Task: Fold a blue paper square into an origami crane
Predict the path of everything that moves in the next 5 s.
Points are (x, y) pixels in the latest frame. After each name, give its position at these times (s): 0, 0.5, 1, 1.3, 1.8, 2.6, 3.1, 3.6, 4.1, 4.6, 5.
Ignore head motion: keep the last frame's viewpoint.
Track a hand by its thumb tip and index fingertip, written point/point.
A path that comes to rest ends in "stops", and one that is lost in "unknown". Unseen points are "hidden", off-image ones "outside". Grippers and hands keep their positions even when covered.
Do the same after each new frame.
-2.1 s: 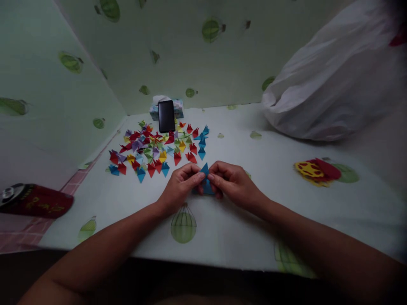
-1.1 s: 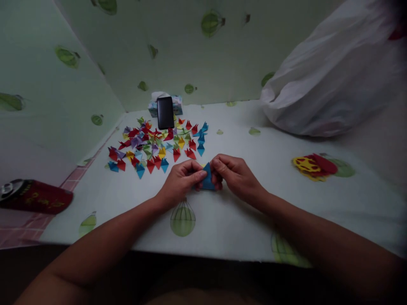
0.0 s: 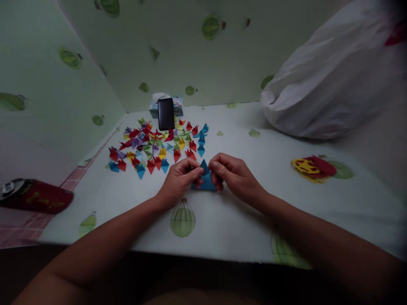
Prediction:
right hand: (210, 162)/(213, 173) (209, 171)/(210, 169) (207, 171)/(208, 173) (209, 172)/(208, 172) (208, 172)/(205, 169) (214, 171)/(214, 171) (208, 170)/(207, 170) (206, 173)/(209, 178) stops

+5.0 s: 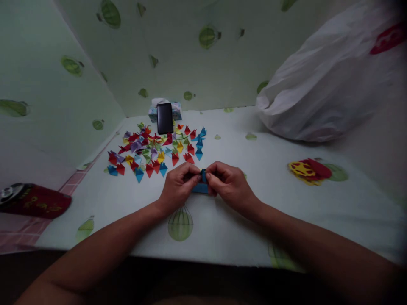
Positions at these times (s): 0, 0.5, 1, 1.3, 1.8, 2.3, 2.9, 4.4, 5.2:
left hand: (201, 176)/(201, 178) (201, 177)/(201, 178) (197, 171)/(196, 172) (196, 171)/(197, 174) (197, 173)/(199, 177) (198, 174)/(199, 177) (198, 174)/(197, 174) stops

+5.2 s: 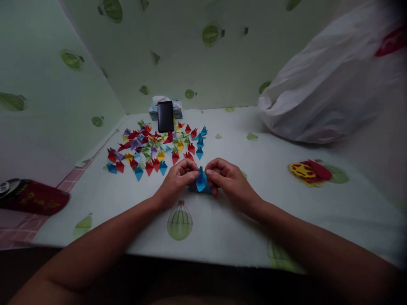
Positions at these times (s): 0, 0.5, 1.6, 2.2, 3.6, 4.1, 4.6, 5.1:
folded blue origami paper: (201, 180) (203, 184) (203, 185) (203, 186) (204, 173) (204, 167) (203, 171) (201, 172)
left hand: (201, 173)/(196, 172) (205, 174)/(200, 174) (208, 178)/(202, 182) (209, 180)/(204, 183) (208, 178)/(202, 167) (201, 168)/(198, 164) stops
right hand: (205, 170)/(208, 174) (203, 174)/(206, 177) (203, 172)/(208, 180) (203, 176)/(208, 182) (212, 165)/(218, 172) (208, 167)/(214, 174) (203, 173)/(210, 181) (201, 174)/(207, 182)

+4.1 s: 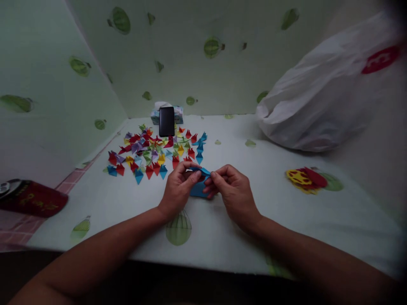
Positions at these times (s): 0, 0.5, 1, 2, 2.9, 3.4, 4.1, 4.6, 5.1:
folded blue origami paper: (204, 172) (203, 175) (202, 176) (200, 184) (203, 186) (204, 187) (205, 188) stops
left hand: (202, 172)/(198, 169) (202, 172)/(198, 168) (200, 172)/(198, 168) (202, 176)/(202, 171) (203, 181)/(201, 180) (202, 179)/(202, 181) (204, 179)/(203, 183) (206, 182)/(204, 184) (207, 181)/(205, 184)
right hand: (209, 172)/(214, 178) (203, 177)/(210, 185) (201, 179)/(207, 186) (201, 180)/(204, 183) (206, 181)/(210, 187) (207, 183)/(209, 186) (206, 181)/(211, 188) (206, 183)/(211, 186) (205, 185)/(209, 184)

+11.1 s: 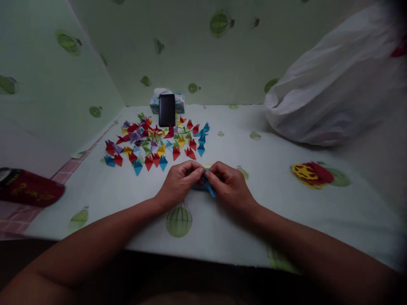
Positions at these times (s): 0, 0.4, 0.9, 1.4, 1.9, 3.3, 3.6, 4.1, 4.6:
folded blue origami paper: (209, 186) (205, 183) stops

